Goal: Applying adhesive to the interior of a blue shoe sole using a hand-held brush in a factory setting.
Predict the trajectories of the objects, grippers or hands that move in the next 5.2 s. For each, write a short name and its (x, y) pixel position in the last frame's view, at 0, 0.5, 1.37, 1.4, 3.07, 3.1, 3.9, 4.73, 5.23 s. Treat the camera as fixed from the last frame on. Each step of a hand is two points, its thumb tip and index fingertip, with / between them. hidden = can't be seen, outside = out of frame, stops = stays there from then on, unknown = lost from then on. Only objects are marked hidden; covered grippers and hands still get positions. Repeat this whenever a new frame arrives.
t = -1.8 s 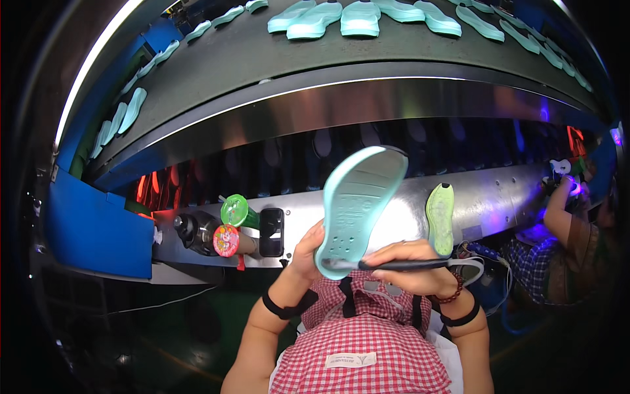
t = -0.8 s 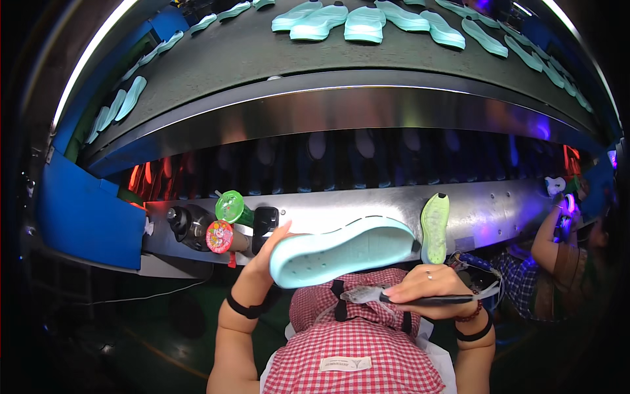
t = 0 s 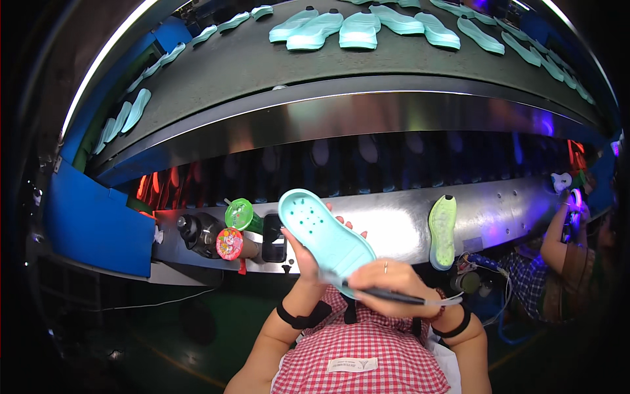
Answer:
black-handled glue brush: (376, 292) (391, 284) (382, 282) (381, 281) (376, 236) (373, 242) (425, 233) (412, 227) (439, 226)
light blue shoe sole: (328, 241) (315, 230) (335, 207) (335, 207) (351, 232) (351, 233) (146, 90) hidden hidden
light blue shoe sole: (291, 26) (291, 26) (291, 26) (291, 26) (291, 26) (291, 26) (291, 26) (338, 8) (489, 18)
left hand: (280, 230)/(330, 207) (266, 226)/(313, 196) (294, 230)/(335, 208) (294, 229)/(334, 208) (341, 236)/(358, 228) (341, 235)/(357, 226) (137, 120)/(163, 101) (284, 56)/(271, 51) (367, 47)/(368, 41)
right hand: (363, 295)/(358, 285) (383, 295)/(376, 283) (375, 284)/(367, 269) (375, 284)/(368, 270) (375, 236)/(376, 218) (370, 239)/(371, 220) (445, 228)/(426, 222) (423, 228)/(416, 221) (429, 230)/(430, 216)

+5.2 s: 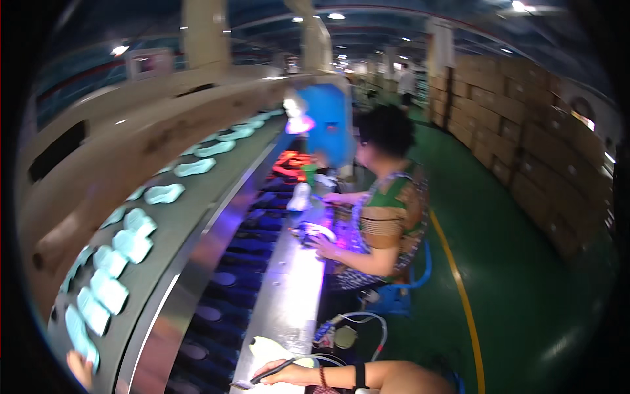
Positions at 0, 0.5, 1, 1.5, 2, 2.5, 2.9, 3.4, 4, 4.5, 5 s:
black-handled glue brush: (266, 373) (270, 376) (275, 379) (280, 382) outside outside outside outside outside outside outside
light blue shoe sole: (81, 335) hidden hidden hidden outside outside outside outside outside outside outside
left hand: (98, 348)/(95, 336) (228, 323)/(225, 309) (250, 337)/(253, 326) outside outside outside outside unknown
right hand: (265, 384)/(254, 377) (281, 377)/(272, 368) (290, 386)/(280, 378) outside outside outside outside outside outside outside outside

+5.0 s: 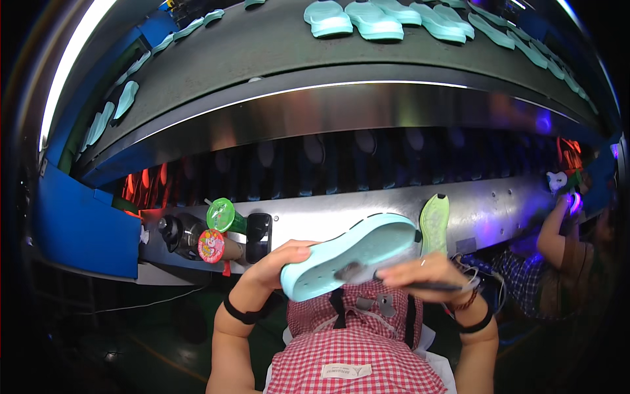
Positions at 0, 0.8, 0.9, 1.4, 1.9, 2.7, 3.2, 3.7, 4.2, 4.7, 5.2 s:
black-handled glue brush: (399, 280) (384, 271) (367, 278) (390, 267) (370, 295) (392, 289) (409, 265) (377, 251) (360, 231) (394, 235) (388, 209)
light blue shoe sole: (348, 256) (321, 248) (320, 244) (307, 227) (313, 208) (365, 250) (356, 256) (357, 240) (356, 232) (339, 232) (342, 232)
left hand: (304, 254)/(331, 250) (272, 227)/(326, 212) (271, 228)/(326, 205) (263, 223)/(314, 198) (280, 229)/(314, 203) (349, 239)/(369, 239) (340, 244)/(355, 241) (338, 236)/(353, 227) (338, 232)/(348, 220) (315, 232)/(336, 220) (317, 231)/(346, 225)
right hand: (399, 294)/(388, 285) (370, 277)/(367, 261) (357, 288)/(352, 274) (386, 278)/(379, 266) (359, 303)/(353, 292) (389, 301)/(373, 298) (403, 279)/(392, 270) (358, 254)/(354, 255) (343, 238)/(347, 243) (384, 235)/(379, 232) (380, 216)/(377, 202)

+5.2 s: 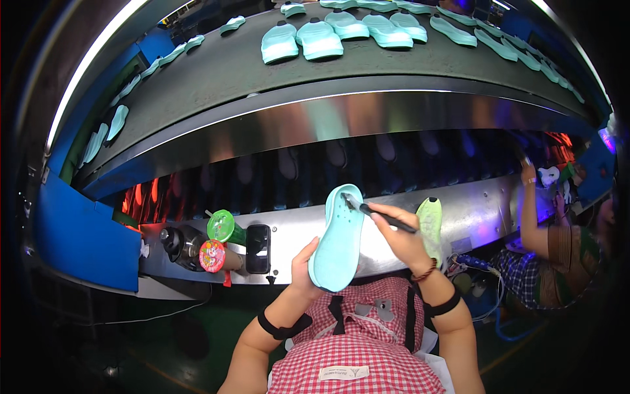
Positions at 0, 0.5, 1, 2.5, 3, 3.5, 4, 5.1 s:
black-handled glue brush: (380, 214) (342, 255) (379, 235) (420, 226) (408, 232) (371, 225) (381, 243) (382, 272)
light blue shoe sole: (338, 237) (322, 229) (319, 233) (128, 111) stops
light blue shoe sole: (280, 42) (280, 42) (280, 42) (238, 47) (298, 242) (356, 252) (344, 250) (294, 252)
left hand: (314, 238)/(341, 231) (304, 229)/(324, 223) (288, 232)/(324, 225) (262, 82)/(251, 82) (263, 231)/(309, 225) (318, 237)/(358, 228) (304, 232)/(345, 226) (235, 263)/(290, 218)
right hand: (373, 221)/(369, 208) (339, 272)/(333, 250) (405, 227)/(376, 226) (425, 234)/(425, 222) (410, 234)/(407, 225) (364, 228)/(362, 221) (373, 251)/(369, 239) (380, 284)/(374, 274)

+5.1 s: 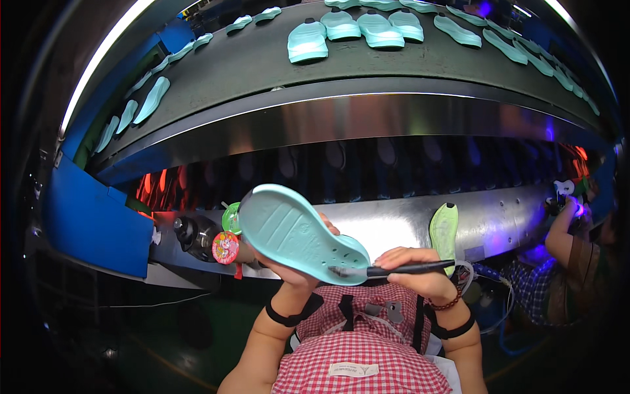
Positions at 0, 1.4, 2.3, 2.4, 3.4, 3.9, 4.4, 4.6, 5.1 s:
black-handled glue brush: (392, 270) (403, 296) (377, 304) (381, 302) (383, 272) (379, 285) (392, 289) (406, 278) (384, 279)
light blue shoe sole: (303, 236) (360, 263) (316, 244) (317, 244) (327, 211) (340, 204) (375, 259) (369, 259) (362, 236)
left hand: (245, 250)/(304, 209) (329, 256)/(352, 255) (272, 235)/(323, 216) (272, 235)/(322, 215) (294, 232)/(332, 211) (298, 221)/(340, 209) (351, 248)/(365, 251) (345, 248)/(359, 252) (329, 237)/(358, 237)
right hand: (389, 283)/(384, 271) (407, 303)/(397, 297) (372, 304)/(367, 295) (374, 304)/(369, 295) (373, 283)/(368, 271) (375, 300)/(368, 290) (400, 299)/(382, 294) (411, 289)/(394, 283) (379, 282)/(375, 273)

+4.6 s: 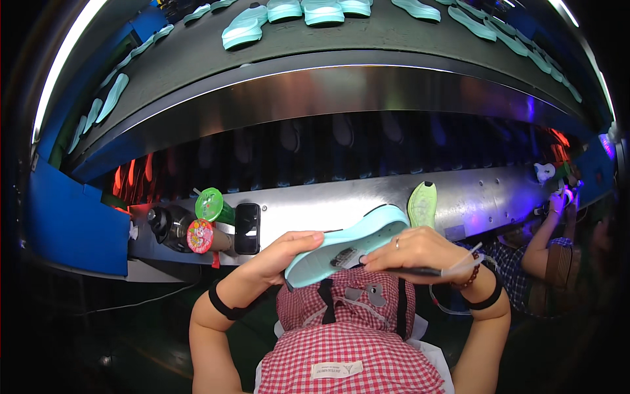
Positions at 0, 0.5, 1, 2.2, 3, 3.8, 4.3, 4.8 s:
black-handled glue brush: (386, 266) (362, 267) (355, 274) (341, 238) (390, 216) (399, 220) (353, 212) (364, 229)
light blue shoe sole: (346, 246) (338, 221) (338, 226) (319, 218) (130, 76) stops
light blue shoe sole: (244, 28) (244, 28) (244, 28) (244, 28) (244, 28) (242, 220) (335, 239) (328, 246)
left hand: (321, 235)/(335, 238) (304, 223)/(334, 222) (305, 227)/(330, 226) (306, 220)/(323, 211) (142, 75)/(156, 66) (223, 228)/(257, 203) (298, 225)/(337, 215) (286, 224)/(331, 217)
right hand: (392, 277)/(373, 272) (358, 271)/(353, 262) (355, 275)/(349, 270) (334, 238)/(332, 220) (400, 222)/(390, 208) (398, 223)/(396, 211) (342, 219)/(341, 208) (352, 251)/(346, 239)

